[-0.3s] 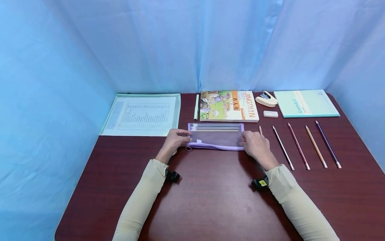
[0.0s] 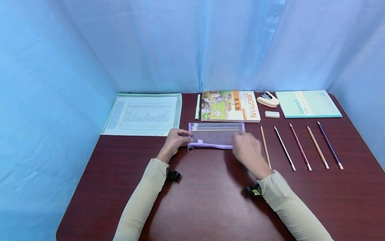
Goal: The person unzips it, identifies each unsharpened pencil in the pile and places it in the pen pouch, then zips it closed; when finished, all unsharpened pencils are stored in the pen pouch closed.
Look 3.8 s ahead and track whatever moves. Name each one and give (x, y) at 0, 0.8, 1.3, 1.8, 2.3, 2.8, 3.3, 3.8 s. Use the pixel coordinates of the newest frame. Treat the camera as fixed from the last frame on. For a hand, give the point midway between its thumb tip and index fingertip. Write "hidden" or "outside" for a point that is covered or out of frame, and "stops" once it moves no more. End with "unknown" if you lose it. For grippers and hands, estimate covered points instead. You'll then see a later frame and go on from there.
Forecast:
right hand: (235, 143) (193, 155) (199, 148) (208, 146) (218, 147) (226, 148) (239, 148) (258, 149)

